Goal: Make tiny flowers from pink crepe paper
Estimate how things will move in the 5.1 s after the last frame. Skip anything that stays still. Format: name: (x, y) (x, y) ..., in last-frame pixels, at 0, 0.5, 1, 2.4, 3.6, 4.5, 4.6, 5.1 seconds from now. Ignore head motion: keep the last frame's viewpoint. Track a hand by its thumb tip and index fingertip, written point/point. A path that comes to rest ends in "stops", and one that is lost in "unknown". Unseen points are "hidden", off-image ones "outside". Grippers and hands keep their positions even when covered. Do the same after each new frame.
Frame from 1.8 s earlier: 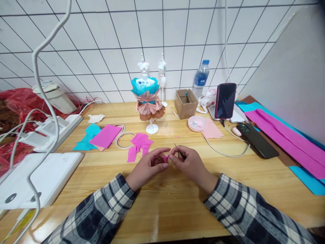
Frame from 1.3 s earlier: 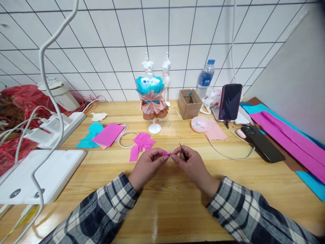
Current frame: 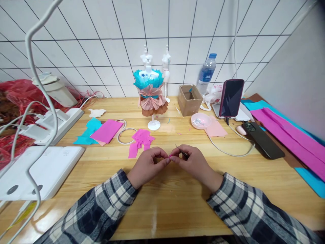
black thread snips: (183, 152) (179, 155) (181, 155) hidden (172, 153) (182, 146) stops
left hand: (172, 160)/(169, 161) (169, 163)/(168, 163) (171, 165)/(172, 150) (168, 157)/(168, 159) (167, 156)/(166, 157) (172, 159)/(174, 158) (171, 159)/(173, 159) (171, 158)/(172, 148)
right hand: (171, 158)/(170, 157) (168, 163)/(168, 160) (172, 156)/(170, 159) (170, 158)/(172, 164) (172, 152)/(177, 163) (171, 156)/(171, 156) (172, 155)/(172, 156) (174, 155)/(174, 155)

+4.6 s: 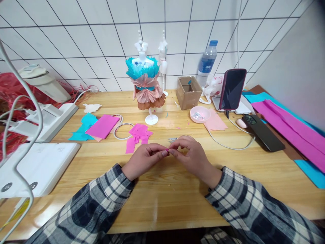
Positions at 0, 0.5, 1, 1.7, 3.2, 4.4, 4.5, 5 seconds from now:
left hand: (169, 153)/(171, 154) (169, 153)/(170, 142) (167, 151)/(164, 152) (169, 153)/(166, 150) (167, 152)/(165, 153) (169, 153)/(166, 148) (168, 153)/(166, 148) (168, 152)/(164, 145)

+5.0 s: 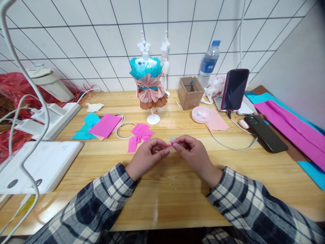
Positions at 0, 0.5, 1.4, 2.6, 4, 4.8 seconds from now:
small pink crepe paper piece: (170, 145) (168, 149) (170, 152) (170, 150) (169, 147) (170, 150)
left hand: (170, 151)/(166, 144) (168, 150)/(168, 151) (168, 154)/(169, 156) (171, 151)/(170, 152) stops

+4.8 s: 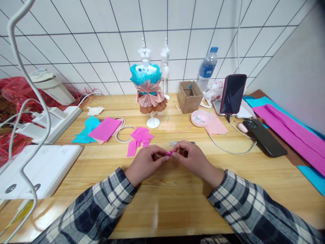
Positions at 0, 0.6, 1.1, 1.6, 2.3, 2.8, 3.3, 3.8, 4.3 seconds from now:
small pink crepe paper piece: (169, 155) (167, 151) (168, 156) (170, 156) (166, 149) (168, 150) (163, 145) (165, 148) (169, 152)
thin blue paper strip: (168, 118) (168, 118) (168, 118) (168, 118) (168, 118) (168, 126) (168, 137) (168, 151) (170, 156)
left hand: (169, 158)/(168, 156) (164, 152)/(164, 155) (167, 156)/(165, 160) (168, 156)/(166, 160) (165, 150)/(164, 154) (167, 151)/(166, 154) (161, 145)/(160, 149) (164, 149)/(163, 152) (165, 153)/(164, 156)
right hand: (173, 155)/(173, 155) (191, 136)/(189, 135) (192, 124)/(191, 126) (191, 123)/(191, 126) (192, 126)/(191, 126) (170, 120)/(167, 120) (171, 119)/(170, 120) (167, 154)/(169, 156) (168, 155)/(171, 157)

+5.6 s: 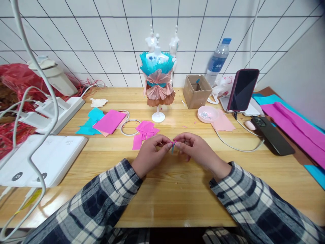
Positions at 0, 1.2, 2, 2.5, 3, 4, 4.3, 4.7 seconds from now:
right hand: (174, 146)/(174, 144) (173, 147)/(176, 150) (173, 150)/(176, 154) (175, 146)/(175, 145) (176, 147)/(176, 150) (177, 147)/(174, 148) (178, 147)/(174, 148) (178, 145)/(175, 145)

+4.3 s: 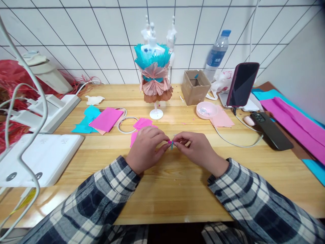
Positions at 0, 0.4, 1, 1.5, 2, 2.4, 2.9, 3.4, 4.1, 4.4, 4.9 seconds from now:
thin blue paper strip: (172, 145) (172, 147) (175, 149) (175, 150) (176, 151) (172, 142) (172, 142) (171, 142) (171, 145) (171, 140) (171, 144)
right hand: (176, 144)/(172, 145) (176, 142)/(173, 142) (173, 143)/(172, 143) (173, 145)/(175, 146) (173, 146)/(174, 146) (171, 143)/(172, 137) (173, 143)/(174, 139) (172, 142)/(174, 141) (171, 144)/(173, 145) (172, 143)/(170, 138) (172, 144)/(172, 144)

